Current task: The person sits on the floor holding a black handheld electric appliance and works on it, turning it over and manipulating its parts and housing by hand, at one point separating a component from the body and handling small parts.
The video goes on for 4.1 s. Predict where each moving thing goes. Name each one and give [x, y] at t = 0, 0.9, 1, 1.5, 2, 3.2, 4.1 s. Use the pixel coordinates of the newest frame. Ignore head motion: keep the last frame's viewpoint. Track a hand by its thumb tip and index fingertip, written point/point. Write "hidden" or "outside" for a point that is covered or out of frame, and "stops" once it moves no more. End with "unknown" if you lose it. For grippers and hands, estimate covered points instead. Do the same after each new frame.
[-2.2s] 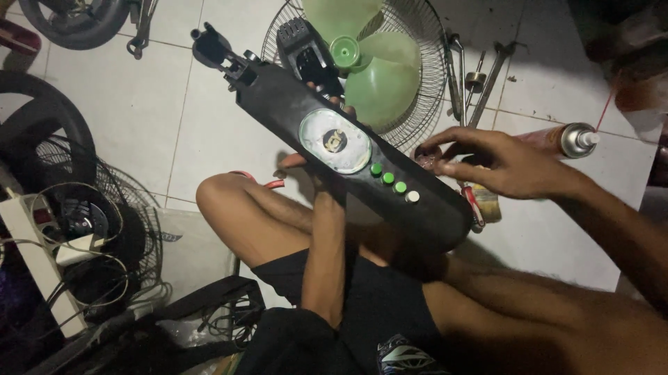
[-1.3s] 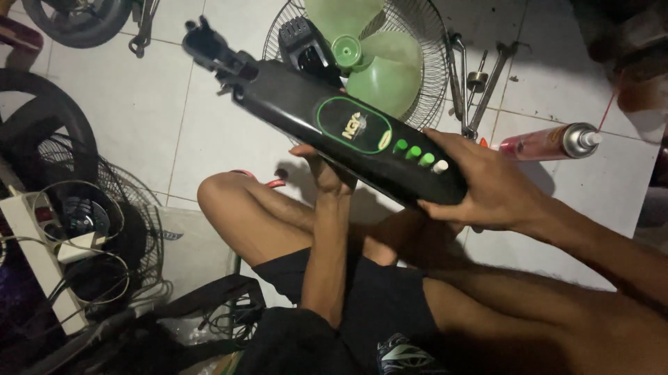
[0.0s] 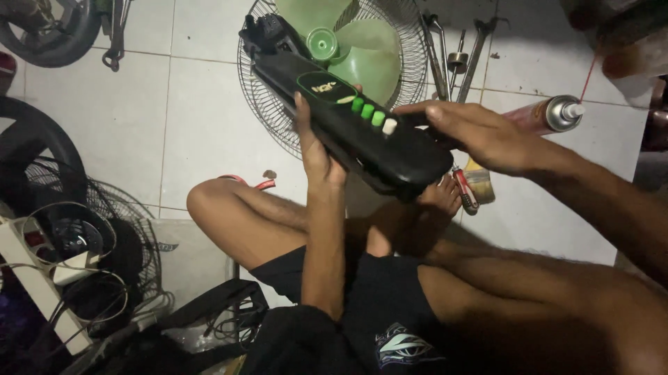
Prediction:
black fan stand column with neck joint: [332, 141] [343, 131] [348, 130] [352, 128] [348, 129] [341, 112] [326, 126]
black control panel cover with green buttons: [353, 117] [367, 110] [369, 111] [372, 110] [367, 112] [367, 121] [358, 150]
left hand: [299, 100]/[328, 81] [327, 104]/[348, 89] [331, 107]/[349, 94] [329, 91]/[345, 88] [331, 100]/[340, 92] [375, 156]/[344, 112] [290, 122]/[308, 61]
right hand: [436, 109]/[402, 115] [442, 135]/[411, 115] [433, 159]/[409, 114] [431, 166]/[413, 117] [429, 174]/[406, 122] [373, 184]/[374, 95] [363, 191]/[374, 109]

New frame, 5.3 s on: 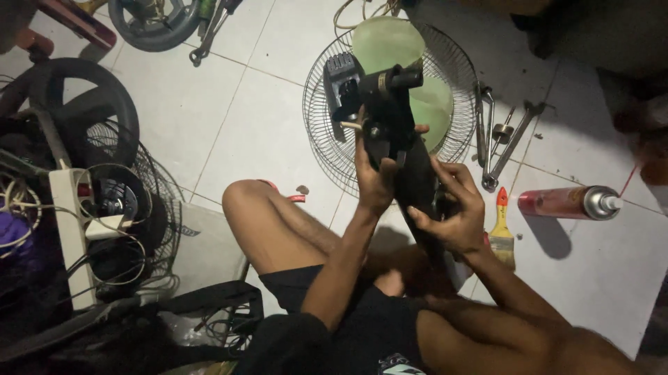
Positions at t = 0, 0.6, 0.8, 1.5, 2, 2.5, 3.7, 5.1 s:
black fan stand column with neck joint: [402, 172] [407, 185] [394, 176] [423, 179] [426, 180] [430, 181] [404, 182] [402, 189]
black control panel cover with green buttons: [423, 187] [427, 201] [411, 203] [427, 214] [429, 217] [432, 218] [414, 218] [415, 219]
left hand: [396, 169]/[371, 105] [414, 174]/[388, 121] [387, 162]/[394, 124] [425, 176]/[397, 124] [419, 170]/[417, 136] [421, 170]/[416, 133] [393, 150]/[404, 121] [400, 155]/[405, 130]
right hand: [407, 211]/[431, 160] [397, 207]/[430, 151] [411, 198]/[436, 150] [435, 173]/[459, 132] [438, 172]/[456, 131] [439, 176]/[457, 131] [413, 185]/[423, 176] [426, 163]/[429, 168]

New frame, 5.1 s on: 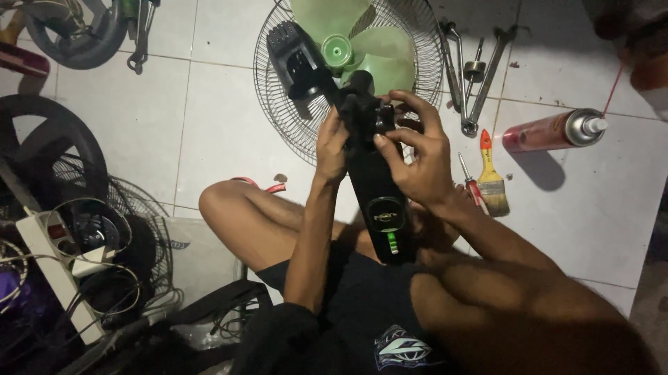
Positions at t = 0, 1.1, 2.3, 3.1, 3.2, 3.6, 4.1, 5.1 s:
black fan stand column with neck joint: [365, 161] [362, 156] [366, 169] [365, 168] [365, 174] [367, 174] [367, 174] [370, 178]
black control panel cover with green buttons: [380, 193] [378, 187] [438, 169] [415, 169] [411, 173] [410, 176] [412, 178] [405, 176]
left hand: [355, 125]/[355, 96] [365, 140]/[350, 93] [345, 131]/[346, 106] [345, 111]/[330, 82] [341, 110]/[331, 86] [314, 103]/[340, 81] [315, 112]/[344, 81] [317, 125]/[350, 100]
right hand: [375, 134]/[381, 138] [385, 170]/[397, 154] [412, 180]/[433, 109] [396, 190]/[399, 112] [392, 193]/[390, 119] [387, 190]/[388, 115] [386, 189]/[386, 121] [383, 188]/[383, 127]

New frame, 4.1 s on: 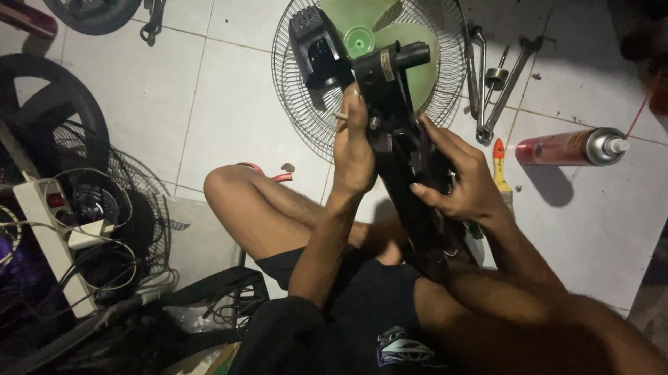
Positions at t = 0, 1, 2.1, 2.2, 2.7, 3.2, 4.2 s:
black fan stand column with neck joint: [400, 172] [402, 177] [380, 177] [380, 176] [370, 174] [371, 174] [366, 153]
black control panel cover with green buttons: [438, 179] [432, 177] [445, 187] [445, 186] [449, 187] [428, 169] [432, 169]
left hand: [353, 102]/[382, 72] [352, 116]/[386, 92] [312, 115]/[367, 98] [310, 114]/[367, 101] [307, 100]/[339, 86] [330, 97]/[346, 97] [358, 111]/[354, 92]
right hand: [411, 188]/[418, 118] [407, 187]/[413, 125] [474, 178]/[416, 162] [474, 177]/[417, 162] [468, 157]/[415, 145] [430, 134]/[385, 127] [456, 149]/[407, 137]

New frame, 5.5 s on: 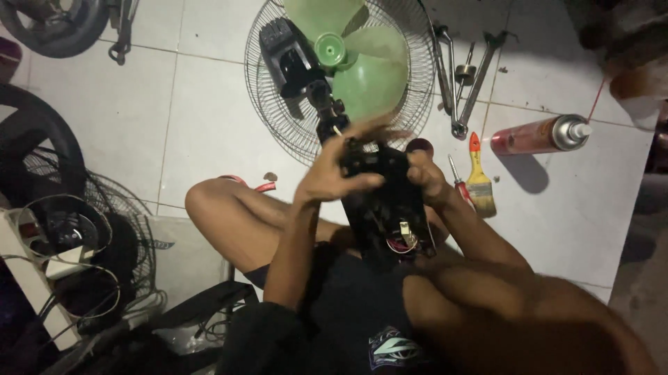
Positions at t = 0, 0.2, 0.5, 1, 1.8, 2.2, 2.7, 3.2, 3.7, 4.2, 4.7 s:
black control panel cover with green buttons: [389, 198] [392, 186] [399, 179] [393, 175] [393, 186] [392, 184] [398, 186] [402, 186] [393, 178] stops
left hand: [387, 177]/[389, 113] [396, 142]/[405, 127] [404, 140]/[405, 118] [400, 145]/[403, 122] [414, 155]/[420, 123] [404, 154]/[413, 131] [407, 156]/[415, 129] [414, 170]/[417, 140] [387, 141]/[389, 108] [393, 141]/[397, 113] [389, 131]/[388, 101]
right hand: [406, 163]/[396, 169] [411, 149]/[424, 167] [412, 139]/[421, 126] [405, 147]/[402, 130] [439, 135]/[434, 121] [437, 138]/[421, 127] [438, 139]/[426, 128] [446, 145]/[438, 137] [403, 119]/[406, 115] [404, 111]/[397, 97] [406, 106]/[400, 97]

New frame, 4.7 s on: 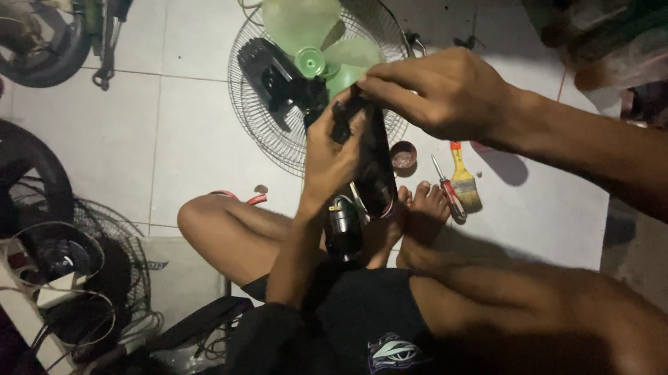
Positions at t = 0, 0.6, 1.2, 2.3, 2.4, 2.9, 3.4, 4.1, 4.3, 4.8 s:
black control panel cover with green buttons: [373, 156] [372, 165] [374, 163] [364, 190] [362, 189] [383, 171] [377, 167] [361, 148] stops
left hand: [365, 117]/[362, 89] [378, 129]/[382, 103] [379, 124]/[380, 98] [377, 155]/[384, 136] [373, 156]/[379, 141] [399, 133]/[400, 105] [391, 126]/[394, 99] [372, 144]/[363, 113] [364, 147]/[362, 114] [364, 134]/[358, 114]
right hand: [379, 90]/[372, 81] [391, 99]/[378, 84] [391, 105]/[389, 91] [414, 130]/[399, 120] [409, 139]/[400, 128] [424, 107]/[415, 91] [420, 105]/[413, 83] [365, 120]/[367, 112] stops

